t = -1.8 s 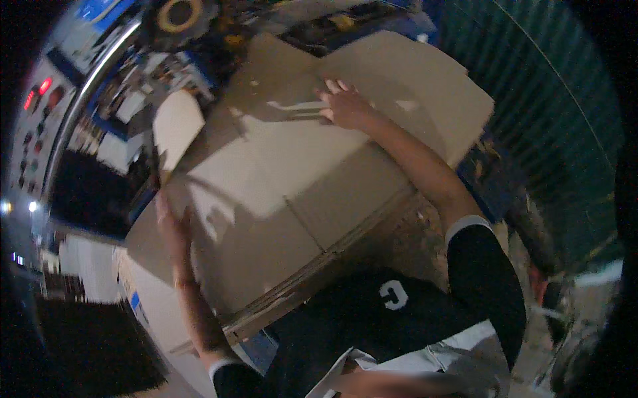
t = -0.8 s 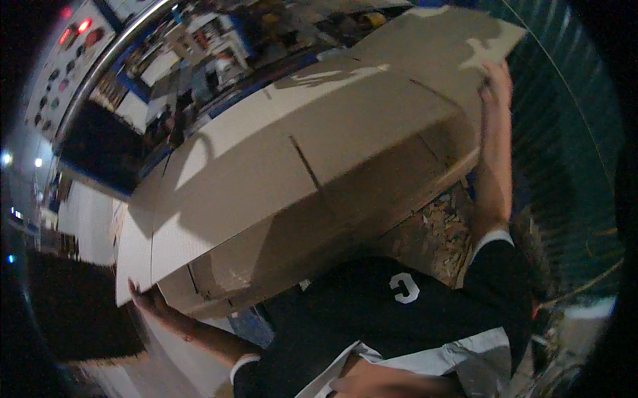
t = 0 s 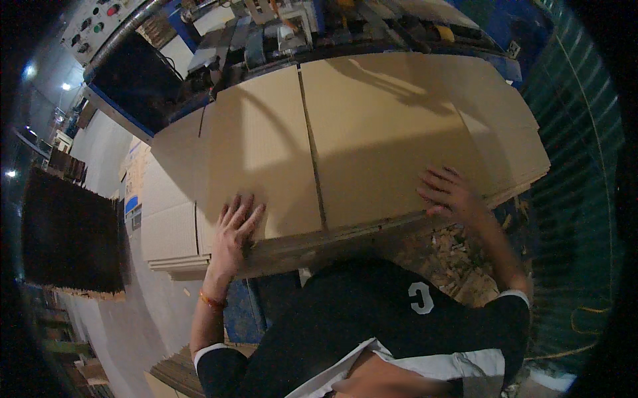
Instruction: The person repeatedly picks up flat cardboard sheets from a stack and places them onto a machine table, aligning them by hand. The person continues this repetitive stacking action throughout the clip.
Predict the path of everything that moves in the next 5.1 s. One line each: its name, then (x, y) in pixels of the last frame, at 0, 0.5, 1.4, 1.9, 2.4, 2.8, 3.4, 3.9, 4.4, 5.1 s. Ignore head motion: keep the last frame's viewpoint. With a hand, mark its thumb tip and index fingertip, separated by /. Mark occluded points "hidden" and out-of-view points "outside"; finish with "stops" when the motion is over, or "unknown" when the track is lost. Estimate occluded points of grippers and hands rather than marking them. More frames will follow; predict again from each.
flat brown cardboard sheet: (334, 149) (320, 91) hidden hidden hidden hidden hidden hidden hidden hidden
flat brown cardboard sheet: (503, 134) (503, 134) (390, 129) (379, 135) (337, 164) (328, 145) (323, 75) (367, 23) hidden hidden
flat brown cardboard sheet: hidden hidden hidden (503, 133) (503, 133) (503, 133) (503, 133) (381, 134) (366, 144) (337, 165)
left hand: (252, 228)/(263, 204) (260, 150)/(258, 122) (151, 232)/(141, 238) (137, 234)/(133, 235) (216, 249)/(209, 231) (254, 225)/(265, 199) (249, 112)/(247, 93) (152, 216)/(133, 228) (142, 240)/(130, 236) (257, 247)/(270, 220)
right hand: (432, 206)/(422, 189) (409, 131)/(402, 103) (488, 147)/(505, 145) (547, 141)/(547, 136) (444, 229)/(438, 221) (424, 202)/(412, 186) (394, 101)/(392, 83) (494, 161)/(516, 164) (539, 144)/(539, 134) (445, 229)/(434, 210)

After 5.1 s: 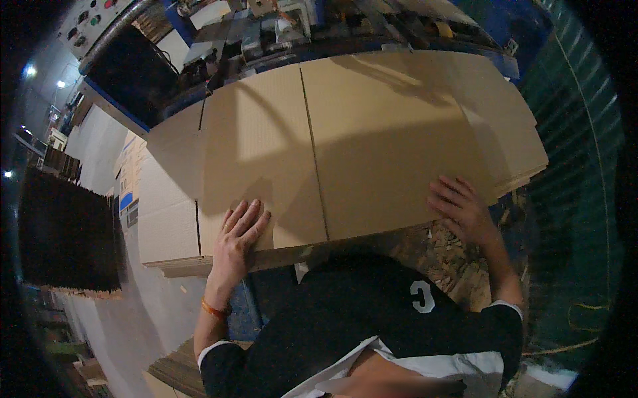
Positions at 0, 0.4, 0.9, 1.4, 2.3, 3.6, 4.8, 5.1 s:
flat brown cardboard sheet: (334, 154) (327, 105) (316, 74) (316, 69) hidden hidden hidden hidden
flat brown cardboard sheet: (503, 129) (503, 129) (503, 129) (503, 129) (379, 131) (344, 159) (313, 61) (343, 21)
flat brown cardboard sheet: hidden hidden hidden hidden hidden (175, 187) (175, 187) (295, 156)
left hand: (255, 238)/(268, 211) (263, 180)/(274, 150) (249, 99)/(250, 79) (241, 124)/(226, 101) (117, 229)/(108, 230) (267, 241)/(279, 217) (257, 102)/(247, 78) (339, 226)/(330, 193)
right hand: (444, 217)/(433, 199) (438, 148)/(433, 125) (402, 93)/(404, 77) (355, 103)/(372, 76) (500, 146)/(512, 146) (435, 224)/(426, 216) (378, 76)/(379, 63) (352, 65)/(356, 58)

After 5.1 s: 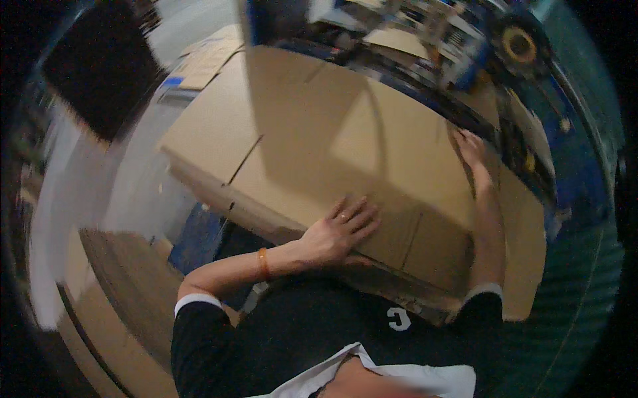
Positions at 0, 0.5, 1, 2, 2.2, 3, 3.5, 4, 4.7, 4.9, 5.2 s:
flat brown cardboard sheet: (384, 169) (326, 201) (407, 88) hidden hidden hidden hidden hidden hidden hidden hidden
flat brown cardboard sheet: hidden hidden (341, 187) (420, 203) (414, 203) (441, 121) (497, 110) hidden hidden hidden hidden
flat brown cardboard sheet: hidden hidden hidden (523, 270) (523, 270) (523, 270) (459, 196) (428, 191) (412, 198) (417, 184) (424, 143)
left hand: (363, 249)/(378, 218) (364, 263)/(382, 241) (258, 198)/(286, 136) (240, 159)/(239, 143) (292, 207)/(315, 199) (360, 106)/(380, 92) (217, 117)/(200, 103) (177, 122)/(174, 119) (284, 199)/(306, 191) (288, 188)/(313, 175) (310, 135)/(340, 115)
right hand: (455, 133)/(459, 129) (495, 137)/(498, 142) (589, 260)/(599, 252) (436, 318)/(451, 302) (411, 310)/(418, 290) (457, 179)/(462, 162) (505, 263)/(517, 274) (526, 295)/(531, 296) (433, 304)/(433, 292) (439, 290)/(442, 275) (453, 235)/(459, 214)

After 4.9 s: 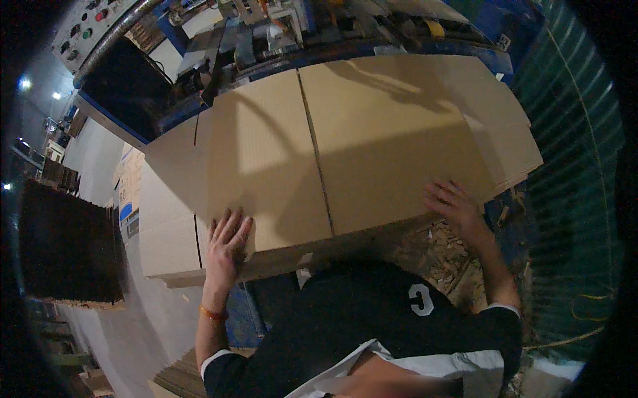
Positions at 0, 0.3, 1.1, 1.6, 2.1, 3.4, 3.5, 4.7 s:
flat brown cardboard sheet: (334, 149) (316, 108) (346, 23) hidden hidden hidden hidden hidden
flat brown cardboard sheet: (503, 129) (503, 129) (366, 139) (382, 134) (360, 166) (321, 55) (323, 52) hidden
flat brown cardboard sheet: hidden hidden hidden hidden hidden (347, 144) (347, 144) (330, 129)
left hand: (241, 240)/(248, 216) (228, 184)/(232, 152) (161, 245)/(141, 251) (142, 247)/(132, 247) (149, 257)/(145, 247) (241, 125)/(226, 105) (232, 141)/(216, 120) (143, 227)/(148, 218)
right hand: (437, 214)/(428, 199) (411, 157)/(401, 135) (489, 156)/(509, 151) (502, 137)/(521, 132) (534, 174)/(548, 158) (404, 73)/(402, 63) (413, 75)/(412, 66) (522, 118)/(528, 113)

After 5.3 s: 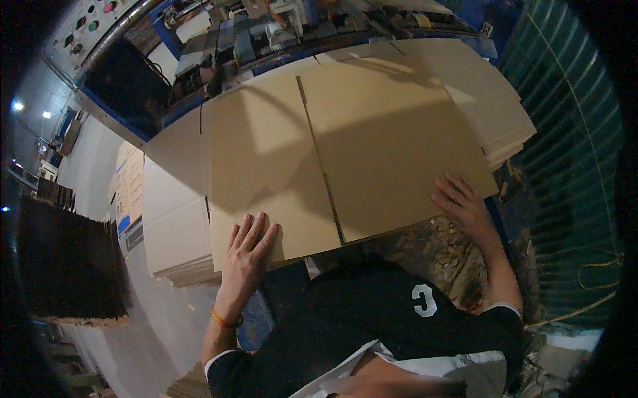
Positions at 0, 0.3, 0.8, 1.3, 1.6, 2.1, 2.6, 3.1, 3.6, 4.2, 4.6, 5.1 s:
flat brown cardboard sheet: (334, 159) (334, 131) (335, 137) (329, 138) (332, 128) (334, 110) (314, 75) (315, 34) hidden hidden hidden hidden
flat brown cardboard sheet: (488, 104) (488, 104) (488, 104) (488, 104) (488, 104) (488, 104) (488, 104) (488, 104) (351, 121) (359, 136) (346, 139) (325, 100)
left hand: (264, 250)/(276, 224) (262, 224)/(271, 198) (234, 199)/(214, 174) (241, 196)/(211, 170) (288, 233)/(263, 185) (304, 205)/(312, 178) (251, 117)/(259, 93) (227, 137)/(206, 115) (158, 248)/(143, 261) (155, 246)/(149, 242) (283, 225)/(287, 201) (273, 174)/(280, 150)
right hand: (446, 213)/(433, 195) (438, 184)/(426, 158) (448, 82)/(442, 90) (435, 86)/(438, 79) (449, 169)/(445, 138) (452, 140)/(444, 106) (411, 95)/(410, 78) (414, 90)/(421, 79) (497, 124)/(509, 122) (534, 133)/(543, 118) (438, 193)/(429, 185) (409, 141)/(397, 111)

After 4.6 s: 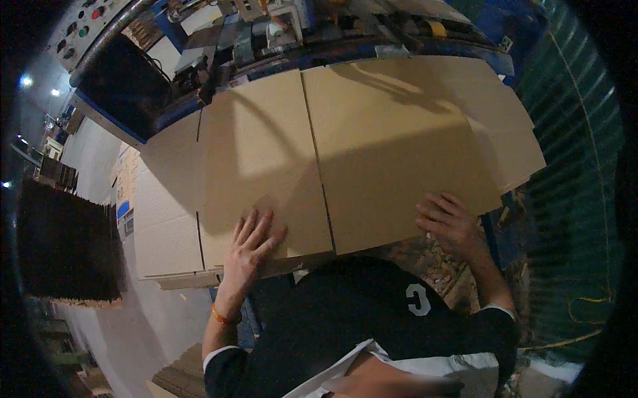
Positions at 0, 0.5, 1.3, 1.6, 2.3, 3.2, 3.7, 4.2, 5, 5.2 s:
flat brown cardboard sheet: (339, 159) (321, 112) (334, 22) hidden hidden hidden hidden hidden hidden hidden
flat brown cardboard sheet: (503, 129) (503, 129) (363, 133) (360, 142) (335, 158) (324, 118) (310, 62) (347, 12) hidden hidden
flat brown cardboard sheet: hidden hidden hidden hidden hidden (343, 209) (343, 209) (358, 134) (341, 172) (340, 163)
left hand: (263, 246)/(268, 224) (258, 191)/(266, 168) (154, 243)/(135, 248) (130, 258)/(122, 262) (137, 247)/(133, 239) (267, 197)/(282, 171) (248, 103)/(246, 80) (154, 256)/(138, 260) (173, 270)/(166, 256) (254, 255)/(265, 232)
right hand: (428, 229)/(419, 221) (406, 168)/(398, 133) (496, 161)/(514, 157) (497, 153)/(512, 145) (549, 152)/(557, 137) (427, 160)/(416, 142) (391, 88)/(383, 72) (496, 164)/(512, 158) (492, 206)/(505, 186) (432, 235)/(421, 227)

